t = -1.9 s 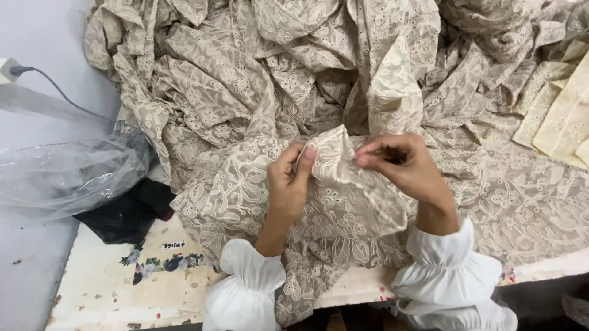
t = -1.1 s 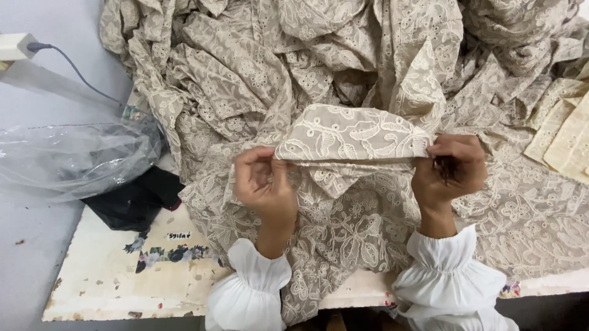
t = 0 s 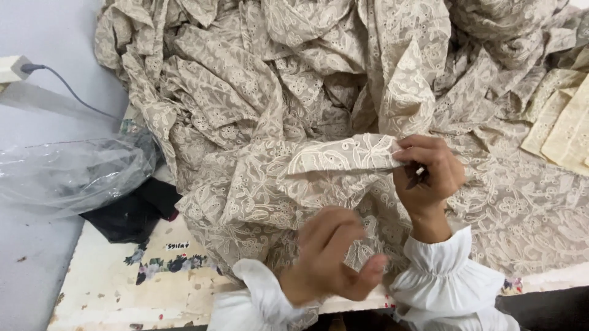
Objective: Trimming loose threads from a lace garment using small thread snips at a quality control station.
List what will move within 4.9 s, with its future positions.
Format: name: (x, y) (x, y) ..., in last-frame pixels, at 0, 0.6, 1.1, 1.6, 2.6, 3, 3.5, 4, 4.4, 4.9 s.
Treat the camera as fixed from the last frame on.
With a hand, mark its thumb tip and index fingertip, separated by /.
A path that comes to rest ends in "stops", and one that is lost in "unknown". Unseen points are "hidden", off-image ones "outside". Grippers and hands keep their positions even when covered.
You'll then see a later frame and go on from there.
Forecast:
beige embroidered lace garment: (336, 193) (328, 190) (319, 192) (321, 192) (337, 201) (331, 203) stops
small dark thread snips: (414, 175) (384, 195) (405, 189) (366, 179) (431, 233) (361, 187) (356, 191) (358, 191) stops
left hand: (389, 263)/(369, 239) (338, 193)/(332, 191) (339, 197)/(338, 187) (352, 191)/(341, 223) (317, 201)/(332, 197) (314, 206)/(327, 215) (318, 203)/(325, 208) (318, 205)/(326, 211) (316, 206)/(326, 213) (316, 206)/(333, 210)
right hand: (401, 142)/(398, 158) (362, 157)/(360, 164) (404, 216)/(395, 174) (363, 179)/(363, 175) (407, 255)/(389, 247) (355, 190)/(362, 182) (347, 196)/(350, 190) (353, 192)/(355, 189) (357, 195)/(354, 193) (348, 200)/(351, 189)

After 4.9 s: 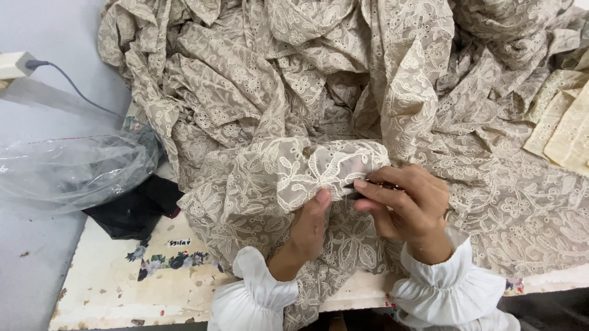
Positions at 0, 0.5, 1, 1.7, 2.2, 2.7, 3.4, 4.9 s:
beige embroidered lace garment: (336, 204) (338, 202) (333, 201) (335, 202) (341, 211) (349, 206) (344, 195) (324, 206)
small dark thread snips: (366, 189) (392, 217) (431, 203) (410, 190) (405, 185) (404, 182) (384, 181) (426, 174)
left hand: (320, 203)/(337, 207) (323, 205)/(332, 218) (320, 207)/(319, 197) (312, 223)/(316, 211) (301, 185)/(319, 145) (362, 195)/(348, 180) (365, 195)/(351, 174) (241, 186)/(241, 199)
right hand: (354, 197)/(356, 186) (367, 183)/(365, 182) (383, 215)/(401, 183) (401, 190)/(404, 194) (372, 180)/(365, 193) (369, 165)/(370, 175) (372, 184)/(386, 165) (411, 151)/(410, 146)

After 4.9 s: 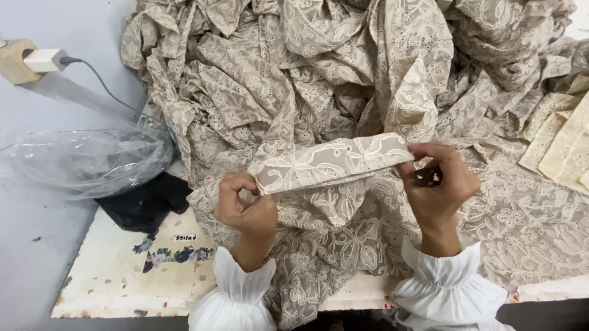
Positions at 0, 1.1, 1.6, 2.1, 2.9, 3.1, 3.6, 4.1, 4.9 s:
beige embroidered lace garment: (331, 202) (347, 219) (358, 224) (322, 218) (344, 202) (345, 199) (347, 219) (340, 236) (331, 234)
small dark thread snips: (427, 177) (418, 217) (412, 226) (437, 214) (484, 165) (413, 214) (448, 226) (409, 197) (404, 188)
left hand: (254, 181)/(255, 192) (355, 231)/(350, 182) (381, 233)/(369, 208) (204, 160)/(127, 190) (247, 124)/(231, 95) (329, 218)/(326, 210) (273, 202)/(268, 191) (317, 225)/(313, 173) (267, 266)/(252, 244)
right hand: (413, 156)/(413, 150) (387, 215)/(386, 227) (369, 213)/(369, 213) (401, 209)/(399, 193) (462, 111)/(479, 105) (397, 225)/(393, 190) (428, 232)/(428, 237) (393, 206)/(392, 193) (388, 185)/(383, 161)

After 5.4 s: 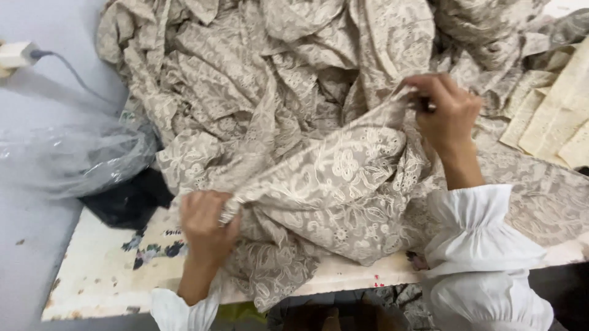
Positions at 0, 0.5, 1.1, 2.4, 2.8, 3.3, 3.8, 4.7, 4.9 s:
beige embroidered lace garment: (322, 198) (339, 202) stops
small dark thread snips: (425, 104) (402, 150) (380, 154) (380, 158) (430, 168) (374, 160) stops
left hand: (238, 200)/(231, 199) (349, 170)/(340, 129) (343, 172)/(345, 176) (350, 176)/(349, 181) (350, 174)/(354, 182) (346, 173)/(352, 171) stops
right hand: (412, 80)/(409, 81) (373, 170)/(368, 135) (376, 160)/(369, 147) (372, 162)/(373, 157) (393, 169)/(398, 177) (371, 167)/(365, 155) (372, 169)/(363, 158) (367, 165)/(365, 160) (368, 165)/(368, 160)

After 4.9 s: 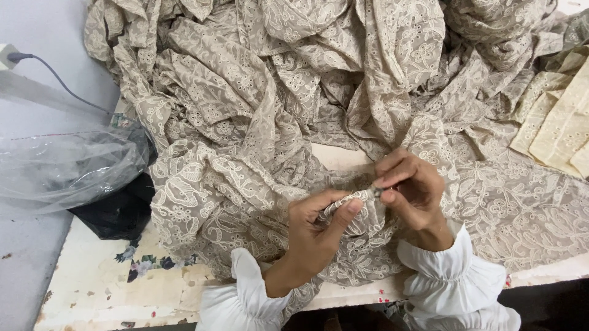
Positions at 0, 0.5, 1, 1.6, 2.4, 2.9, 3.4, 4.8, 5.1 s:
beige embroidered lace garment: (348, 232) (349, 232) (349, 230) (343, 218) (352, 219) (350, 217) (334, 211) (341, 220) (350, 216)
small dark thread snips: (387, 190) (387, 190) (374, 193) (407, 185) (419, 170) (375, 177) (458, 138) (405, 192) (429, 174)
left hand: (360, 204)/(363, 202) (358, 202)/(361, 202) (355, 202)/(357, 195) (322, 182)/(328, 184) (364, 189)/(363, 183) (348, 179)/(364, 187) (320, 184)/(324, 186) (341, 213)/(335, 200) (349, 218)/(341, 196)
right hand: (381, 193)/(380, 186) (381, 196)/(381, 185) (375, 196)/(382, 192) (372, 186)/(373, 186) (381, 157)/(395, 132) (371, 181)/(377, 174) (424, 129)/(434, 140) (375, 205)/(354, 160) (413, 178)/(400, 183)

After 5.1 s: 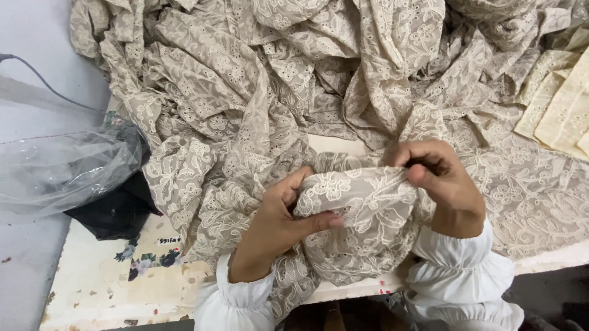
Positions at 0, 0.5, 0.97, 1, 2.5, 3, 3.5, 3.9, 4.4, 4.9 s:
beige embroidered lace garment: (345, 216) (337, 218) (334, 220) (334, 220) (339, 222) (340, 223) (325, 209) (333, 226) (325, 220) (326, 218)
small dark thread snips: (428, 168) (398, 209) (436, 228) (421, 212) (385, 192) (406, 192) (410, 152) (379, 212) (382, 204) (382, 196)
left hand: (343, 220)/(335, 195) (332, 192)/(332, 167) (322, 199)/(350, 167) (322, 198)/(351, 167) (333, 200)/(351, 204) (334, 202)/(351, 202) (299, 201)/(309, 195) (345, 213)/(348, 198) (314, 191)/(317, 171) (321, 189)/(321, 170)
right hand: (411, 174)/(398, 179) (360, 194)/(364, 178) (407, 254)/(395, 218) (384, 248)/(375, 197) (379, 200)/(380, 183) (397, 209)/(409, 181) (363, 155)/(369, 139) (340, 190)/(342, 182) (372, 214)/(382, 187) (356, 201)/(364, 200)

